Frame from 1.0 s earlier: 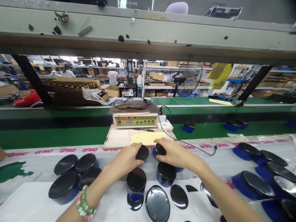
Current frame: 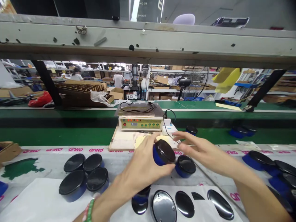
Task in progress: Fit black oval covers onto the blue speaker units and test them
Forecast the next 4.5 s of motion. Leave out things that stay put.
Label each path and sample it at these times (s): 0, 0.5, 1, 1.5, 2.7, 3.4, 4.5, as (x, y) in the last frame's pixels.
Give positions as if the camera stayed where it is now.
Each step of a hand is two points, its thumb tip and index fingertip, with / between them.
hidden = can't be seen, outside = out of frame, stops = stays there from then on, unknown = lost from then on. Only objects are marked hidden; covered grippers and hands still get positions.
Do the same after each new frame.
blue speaker unit with black top: (164, 152) (161, 151) (164, 153) (164, 153) (126, 156) (116, 163) (116, 163)
blue speaker unit with black top: (141, 195) (141, 195) (141, 195) (141, 195) (141, 195) (154, 192) (140, 146)
blue speaker unit with black top: hidden hidden hidden hidden hidden (175, 167) (180, 159)
left hand: (170, 166)/(164, 138) (160, 156)/(165, 136) (163, 159)/(170, 138) (164, 161)/(170, 139) (129, 160)/(129, 146) (148, 198)/(155, 174) (136, 148)/(143, 127)
right hand: (176, 149)/(170, 137) (172, 161)/(166, 136) (173, 170)/(175, 147) (173, 170)/(175, 147) (159, 216)/(162, 186) (185, 190)/(171, 150) (186, 176)/(177, 143)

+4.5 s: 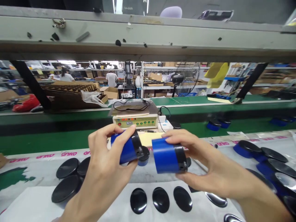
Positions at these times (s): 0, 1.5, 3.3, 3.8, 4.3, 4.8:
blue speaker unit with black top: hidden (157, 149) (163, 138) (166, 146) (163, 141) (164, 151)
blue speaker unit with black top: (144, 155) (141, 151) (129, 140) (143, 153) (144, 154) (145, 151)
blue speaker unit with black top: (127, 147) (147, 177) stops
blue speaker unit with black top: (188, 163) (188, 163) (188, 163) (188, 163) (188, 163) (179, 160)
blue speaker unit with black top: (170, 155) (165, 169) stops
left hand: (126, 148)/(132, 127) (143, 160)/(141, 144) (131, 146)/(128, 129) (150, 154)/(150, 144) (151, 155)/(150, 144) (167, 181)/(161, 155)
right hand: (176, 171)/(165, 140) (153, 152)/(152, 144) (173, 145)/(166, 128) (173, 168)/(174, 143) (170, 153)/(165, 133) (170, 163)/(165, 150)

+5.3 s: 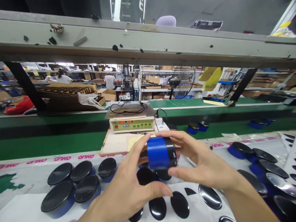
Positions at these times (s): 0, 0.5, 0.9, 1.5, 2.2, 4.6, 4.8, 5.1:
blue speaker unit with black top: (161, 153) (160, 164) (159, 164) (159, 163) (160, 165) (98, 195) stops
blue speaker unit with black top: (240, 150) (240, 150) (240, 150) (240, 150) (240, 150) (214, 152) (211, 151) (211, 151)
left hand: (167, 184)/(150, 135) (163, 186)/(151, 142) (162, 186)/(151, 142) (162, 187)/(151, 143) (163, 194)/(151, 147) (105, 176)/(109, 174) (106, 176)/(109, 174) (112, 172)/(112, 171)
right hand: (171, 169)/(162, 134) (170, 189)/(162, 144) (170, 188)/(162, 144) (167, 183)/(160, 147) (168, 184)/(159, 150) (217, 137)/(216, 138) (197, 126)/(197, 123) (182, 126)/(183, 123)

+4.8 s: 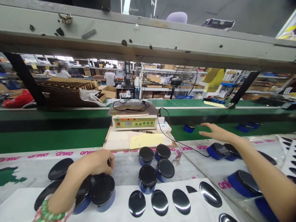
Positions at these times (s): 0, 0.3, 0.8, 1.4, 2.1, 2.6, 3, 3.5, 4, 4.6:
blue speaker unit with black top: (148, 178) (148, 178) (152, 180) (159, 182) (155, 175) (156, 176) (151, 174) stops
blue speaker unit with black top: (165, 170) (165, 170) (165, 170) hidden hidden hidden (166, 168) (174, 164) (169, 177) (166, 175)
blue speaker unit with black top: (189, 127) (188, 127) (208, 161) (213, 162) stops
left hand: (109, 172)/(111, 171) (115, 168)/(114, 167) (155, 197)/(151, 174) (163, 198)/(166, 172) (154, 186)/(160, 166) (153, 187)/(160, 165) (153, 187)/(154, 167) (166, 193)/(156, 156) (179, 201)/(169, 164) (175, 196)/(164, 159)
right hand: (198, 126)/(198, 124) (183, 125)/(184, 122) (191, 161)/(188, 148) (167, 179)/(163, 165) (164, 171)/(157, 160) (163, 174)/(156, 159) (164, 168)/(160, 152) (175, 169)/(171, 154) (178, 184)/(171, 162) (177, 177)/(166, 156)

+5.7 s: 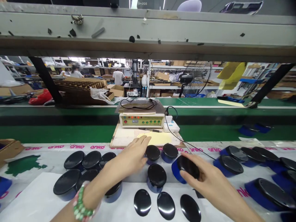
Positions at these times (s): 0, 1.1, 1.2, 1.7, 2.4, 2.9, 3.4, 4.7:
blue speaker unit with black top: (169, 153) (169, 153) (169, 153) (169, 153) (169, 153) (167, 152) (174, 155) (176, 161)
blue speaker unit with black top: (152, 154) (181, 181) (181, 180) (179, 178) (178, 177) (151, 153) hidden (147, 151)
blue speaker unit with black top: (185, 169) hidden hidden hidden hidden (183, 175) stops
left hand: (151, 163)/(155, 141) (180, 197)/(185, 166) (179, 196)/(184, 165) (174, 192)/(182, 166) (176, 191)/(181, 169) (146, 160)/(153, 147) (183, 174)/(174, 136) (179, 176)/(177, 147)
right hand: (181, 170)/(178, 155) (188, 186)/(185, 167) (189, 186)/(183, 162) (184, 185)/(174, 162) (181, 184)/(174, 161) (166, 155)/(161, 144) (187, 154)/(177, 138) (188, 162)/(180, 145)

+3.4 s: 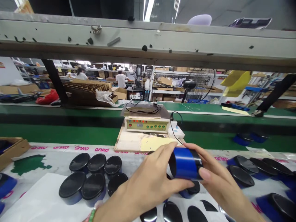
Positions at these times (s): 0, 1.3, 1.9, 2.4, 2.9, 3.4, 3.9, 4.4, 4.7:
blue speaker unit with black top: (186, 164) (188, 170) (189, 171) (178, 174) (102, 115) (132, 151) (135, 153) stops
left hand: (194, 184)/(183, 144) (189, 186)/(187, 155) (189, 189)/(187, 156) (178, 182)/(182, 150) (122, 120)/(107, 108) (130, 164)/(135, 150) (133, 168)/(143, 146) (133, 169)/(143, 150) (132, 169)/(142, 150)
right hand: (197, 164)/(186, 145) (198, 172)/(189, 153) (197, 172)/(189, 154) (185, 179)/(181, 148) (151, 141)/(150, 139) (157, 138)/(157, 134) (142, 133)/(142, 134) (140, 136)/(141, 137) (140, 136)/(140, 137)

